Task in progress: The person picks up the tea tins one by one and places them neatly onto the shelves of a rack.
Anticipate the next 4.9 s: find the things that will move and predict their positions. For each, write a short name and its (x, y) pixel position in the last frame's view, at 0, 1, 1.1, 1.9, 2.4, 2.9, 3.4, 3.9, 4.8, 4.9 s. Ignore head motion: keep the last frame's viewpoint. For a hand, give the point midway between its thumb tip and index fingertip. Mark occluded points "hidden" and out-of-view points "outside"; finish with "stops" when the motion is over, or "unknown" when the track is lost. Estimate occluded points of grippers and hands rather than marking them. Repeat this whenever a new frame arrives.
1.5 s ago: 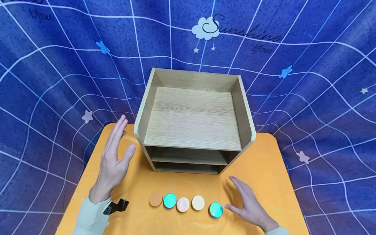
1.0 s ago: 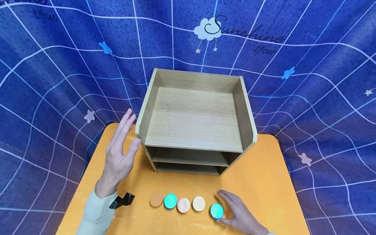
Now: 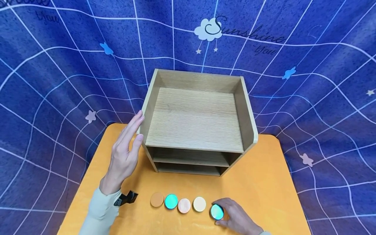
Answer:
blue round tea tin: (217, 211) (217, 211) (217, 211) (214, 206) (211, 203) (208, 197) (208, 184) (204, 171) (187, 136) (181, 135)
right hand: (210, 213) (210, 213) (210, 212) (208, 207) (204, 202) (201, 196) (201, 183) (197, 171) (179, 139) (174, 137)

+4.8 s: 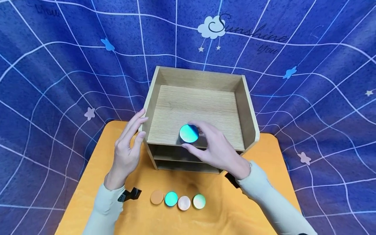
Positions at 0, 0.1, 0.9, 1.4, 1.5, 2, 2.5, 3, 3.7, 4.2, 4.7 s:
blue round tea tin: (189, 134) (183, 133) (165, 130) (159, 129) stops
right hand: (182, 136) (176, 135) (158, 130) (152, 130) (151, 130) (149, 131) (152, 130) (165, 137) (181, 163) (186, 182) (189, 191)

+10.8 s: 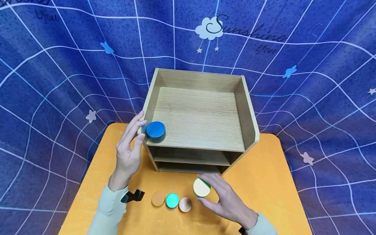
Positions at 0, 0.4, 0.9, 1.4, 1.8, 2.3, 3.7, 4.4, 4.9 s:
lime green round tea tin: (202, 187) (200, 179) (193, 155) (182, 136) (175, 132) stops
right hand: (194, 187) (192, 179) (185, 156) (174, 136) (168, 132) (167, 131) (181, 153) (188, 179) (185, 196)

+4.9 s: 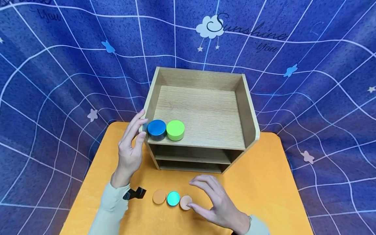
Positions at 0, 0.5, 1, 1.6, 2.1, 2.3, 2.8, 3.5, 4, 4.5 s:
right hand: (186, 193) (184, 198) (184, 199) (181, 202) (180, 203) (179, 204) (179, 203) (179, 204) (181, 203) (185, 202)

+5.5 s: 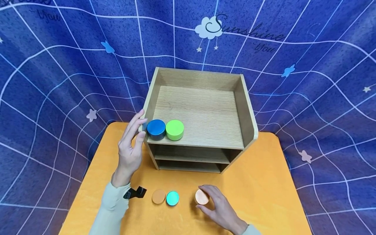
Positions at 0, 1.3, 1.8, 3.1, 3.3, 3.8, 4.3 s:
shiny orange round tea tin: (202, 196) (206, 183) (203, 175) (196, 131) (195, 130) stops
right hand: (194, 197) (196, 183) (194, 176) (187, 133) (185, 132) stops

